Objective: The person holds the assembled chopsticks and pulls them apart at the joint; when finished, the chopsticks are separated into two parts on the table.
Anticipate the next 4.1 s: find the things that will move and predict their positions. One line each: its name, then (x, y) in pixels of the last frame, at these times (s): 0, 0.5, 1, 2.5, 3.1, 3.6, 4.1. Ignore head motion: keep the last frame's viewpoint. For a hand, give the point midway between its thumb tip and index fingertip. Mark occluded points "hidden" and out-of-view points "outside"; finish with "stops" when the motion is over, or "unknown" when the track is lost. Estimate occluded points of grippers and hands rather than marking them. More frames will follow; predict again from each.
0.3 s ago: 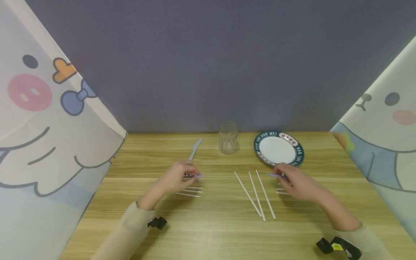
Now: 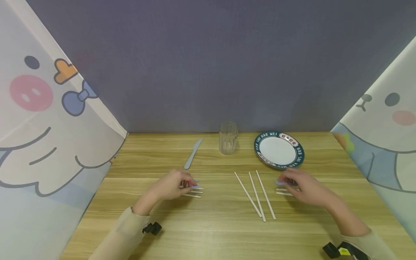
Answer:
blue chopstick half: (191, 186) (193, 201) (191, 200) hidden (182, 192) (182, 192) hidden
blue chopstick half: (285, 183) (290, 192) (289, 199) (293, 201) stops
white chopstick half: (241, 183) (241, 183) (241, 183) (241, 183) (243, 187) (238, 187) (231, 173)
white chopstick half: (254, 205) (254, 205) (254, 205) (254, 205) (254, 205) (254, 193) (250, 174)
left hand: (192, 192) (191, 206) (190, 205) (238, 186) (242, 192) (238, 191) (241, 178)
right hand: (285, 188) (291, 197) (290, 204) (253, 197) (250, 204) (251, 197) (245, 179)

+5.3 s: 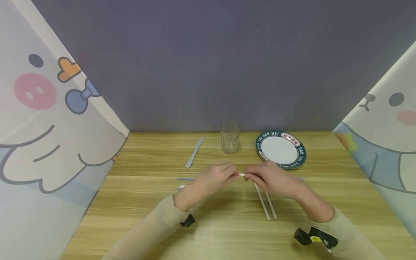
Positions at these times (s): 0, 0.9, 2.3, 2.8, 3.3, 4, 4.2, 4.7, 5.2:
white chopstick half: (234, 174) hidden (193, 198) (193, 199) (194, 199) (187, 199) stops
white chopstick half: (248, 176) hidden (291, 200) (292, 203) stops

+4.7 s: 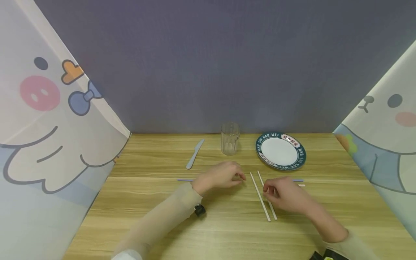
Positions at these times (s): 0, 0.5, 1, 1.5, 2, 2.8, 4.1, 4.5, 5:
white chopstick half: (255, 185) (256, 185) (255, 186) (244, 184) (232, 180) (230, 179) stops
white chopstick half: (265, 209) (265, 209) (265, 209) (264, 192) (252, 183) (244, 179) stops
left hand: (244, 185) (257, 188) (254, 190) (245, 188) (235, 185) stops
right hand: (267, 198) (263, 204) (263, 206) (264, 197) (251, 188) (240, 187) (242, 185) stops

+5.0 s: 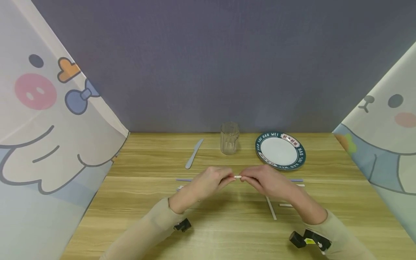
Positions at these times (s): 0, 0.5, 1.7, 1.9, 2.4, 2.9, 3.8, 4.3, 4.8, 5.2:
white chopstick half: (231, 177) (230, 176) (230, 178) (230, 177) (231, 178) (232, 178) (232, 178) (232, 177) (221, 171) (198, 168)
white chopstick half: (244, 177) (243, 176) (243, 178) (243, 177) (244, 179) (245, 179) (245, 178) (245, 177) (255, 166) (281, 165)
left hand: (234, 184) (232, 183) (233, 184) (232, 184) (234, 185) (234, 186) (234, 185) (233, 184) (219, 174) (201, 173)
right hand: (242, 184) (240, 182) (241, 185) (241, 184) (242, 185) (242, 185) (242, 184) (242, 184) (259, 170) (278, 170)

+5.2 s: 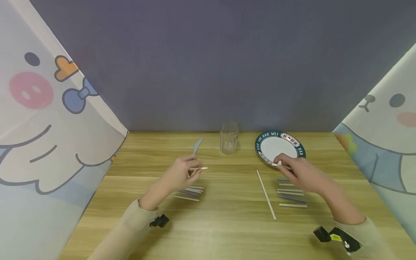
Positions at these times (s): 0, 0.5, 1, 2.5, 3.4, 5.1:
white chopstick half: (198, 168) (187, 187) (190, 205) (173, 204) hidden hidden
white chopstick half: (281, 165) (293, 191) (291, 211) hidden (292, 212) (292, 212)
white chopstick half: (261, 183) (261, 183) (261, 183) (263, 195) (240, 174) (222, 164)
white chopstick half: (270, 207) (270, 207) (270, 207) (271, 217) (252, 176) (254, 161)
left hand: (200, 173) (188, 192) (189, 210) (264, 197) (246, 180) (225, 169)
right hand: (278, 171) (291, 196) (292, 217) (269, 214) (253, 184) (260, 170)

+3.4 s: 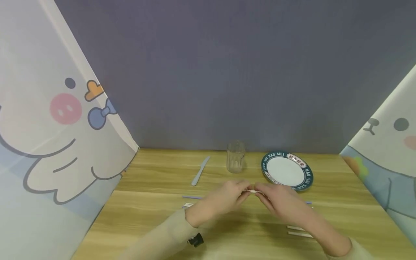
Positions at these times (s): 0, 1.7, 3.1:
white chopstick half: (247, 191) (229, 180) (198, 207)
white chopstick half: (259, 192) (261, 178) (303, 219)
left hand: (253, 197) (232, 184) (194, 214)
right hand: (260, 201) (266, 186) (305, 226)

